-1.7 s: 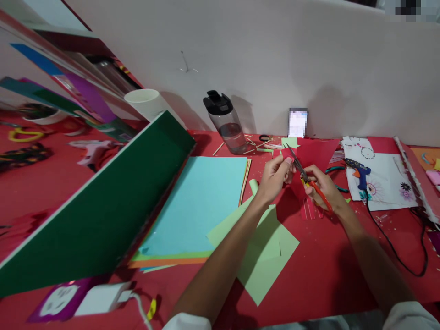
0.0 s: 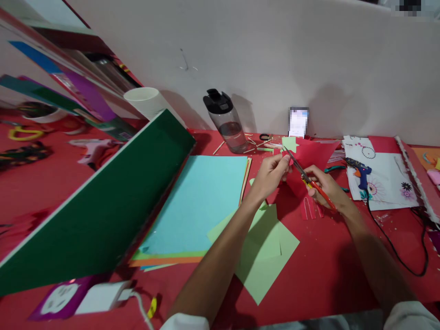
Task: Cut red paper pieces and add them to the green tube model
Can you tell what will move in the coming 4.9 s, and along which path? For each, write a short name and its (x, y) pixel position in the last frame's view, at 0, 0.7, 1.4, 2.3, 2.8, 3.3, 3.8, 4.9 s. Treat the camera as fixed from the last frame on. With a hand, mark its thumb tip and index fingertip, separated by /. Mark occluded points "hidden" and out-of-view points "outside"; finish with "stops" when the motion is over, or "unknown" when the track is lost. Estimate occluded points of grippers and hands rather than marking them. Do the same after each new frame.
scissors with red and yellow handles: (307, 179) (306, 179) (307, 178) (312, 180) (365, 154) (347, 157) (314, 175) (324, 167)
large red paper sheet: (307, 162) (306, 162) (309, 161) (306, 161) (305, 173) (254, 230) (282, 251) (295, 212)
left hand: (293, 154)/(284, 173) (295, 157)/(285, 173) (292, 150)/(287, 166) (288, 152)/(279, 160) (289, 159)/(283, 159) (262, 147)/(267, 156) (304, 197)/(301, 195) (311, 192)/(305, 195)
right hand: (303, 191)/(304, 181) (302, 190)/(303, 181) (302, 189)/(303, 179) (310, 190)/(307, 181) (348, 158)/(352, 150) (336, 160)/(336, 153) (305, 191)/(305, 177) (315, 184)/(316, 171)

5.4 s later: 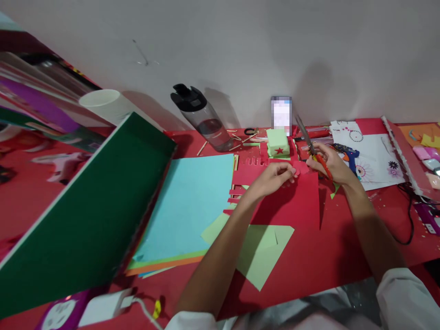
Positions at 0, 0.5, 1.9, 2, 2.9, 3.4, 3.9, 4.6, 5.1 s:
scissors with red and yellow handles: (313, 153) (315, 173) (295, 167) (295, 167) (300, 171) stops
large red paper sheet: (287, 200) (282, 191) (272, 184) (272, 184) (272, 185) (272, 186) stops
left hand: (300, 170)/(295, 179) (293, 158)/(289, 168) (282, 151)/(282, 161) (283, 150)/(282, 161) (283, 154)/(281, 165) (284, 155)/(282, 164) (288, 151)/(283, 161) (284, 152)/(283, 162) (283, 154)/(281, 162)
right hand: (302, 164)/(304, 153) (314, 178)/(310, 185) (285, 174)/(299, 182) (285, 173)/(298, 182) (289, 180)/(297, 182) (295, 180)/(301, 181) (295, 175)/(299, 176) (296, 176)/(296, 176) (294, 178)/(299, 178)

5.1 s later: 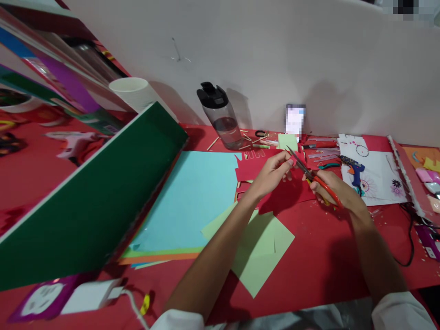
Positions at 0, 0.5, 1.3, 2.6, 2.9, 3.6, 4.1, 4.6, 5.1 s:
scissors with red and yellow handles: (311, 176) (311, 176) (312, 178) (329, 181) (337, 186) (328, 184) stops
left hand: (294, 160)/(291, 168) (294, 158)/(291, 168) (297, 161)/(288, 171) (297, 161)/(298, 158) (302, 165)/(303, 163) (304, 170)/(302, 157) (305, 169)/(300, 156) (305, 169)/(300, 156) (302, 171)/(299, 157)
right hand: (303, 185)/(306, 186) (304, 184)/(304, 183) (306, 188)/(305, 183) (327, 189)/(323, 192) (336, 198)/(333, 199) (326, 197)/(324, 194) (321, 195)/(322, 192) (321, 193)/(321, 191) (322, 195)/(326, 195)

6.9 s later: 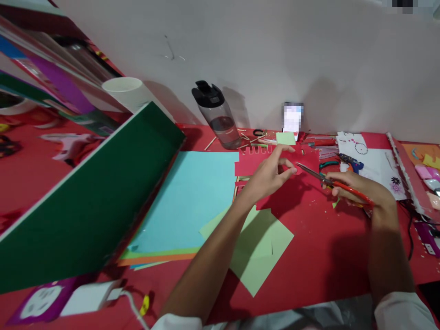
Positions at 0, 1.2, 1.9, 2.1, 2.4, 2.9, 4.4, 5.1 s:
scissors with red and yellow handles: (327, 181) (320, 163) (346, 160) (335, 169) (328, 185) (315, 205) (313, 209) (313, 209)
large red paper sheet: (284, 187) (291, 182) (313, 206) (313, 214) (311, 244) stops
small red paper cutout: hidden (260, 157) (259, 159) (258, 177) (261, 177) (271, 183) (297, 178) (298, 179)
light green paper tube: hidden hidden (259, 182) (259, 182) (259, 182) hidden (282, 185) (293, 184)
left hand: (296, 170)/(294, 155) (263, 157)/(259, 161) (266, 159)/(257, 162) (264, 180)/(260, 182) (259, 182)/(260, 186) (272, 185)/(269, 186) (283, 191)/(283, 183) (292, 191)/(292, 184)
right hand: (326, 193)/(329, 192) (314, 168)/(316, 158) (336, 170)/(338, 164) (331, 179)/(330, 173) (332, 192)/(324, 188) (325, 213)/(316, 207) (300, 177)/(297, 179) (298, 177)/(298, 177)

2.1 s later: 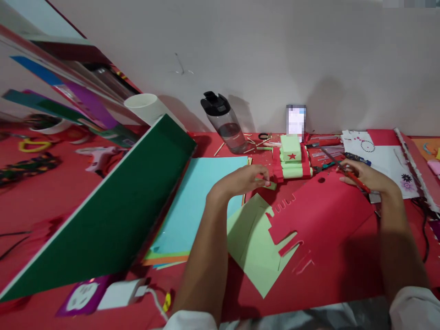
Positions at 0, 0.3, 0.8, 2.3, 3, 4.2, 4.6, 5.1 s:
scissors with red and yellow handles: (341, 168) (334, 184) (322, 205) (320, 209) stops
large red paper sheet: (320, 214) (319, 243) stops
small red paper cutout: (265, 179) (268, 179) (277, 185) (303, 178) (303, 179) stops
light green paper tube: (269, 185) (269, 185) hidden (288, 186) (298, 184) (303, 185) stops
left hand: (271, 182)/(267, 184) (266, 184)/(267, 188) (279, 186)/(276, 188) (290, 192)/(290, 184) (298, 192)/(298, 184) (301, 191)/(301, 187) stops
right hand: (337, 178)/(336, 172) (339, 191)/(331, 187) (333, 213)/(324, 207) (306, 178)/(302, 179) (303, 177)/(304, 178) (302, 182)/(304, 183) stops

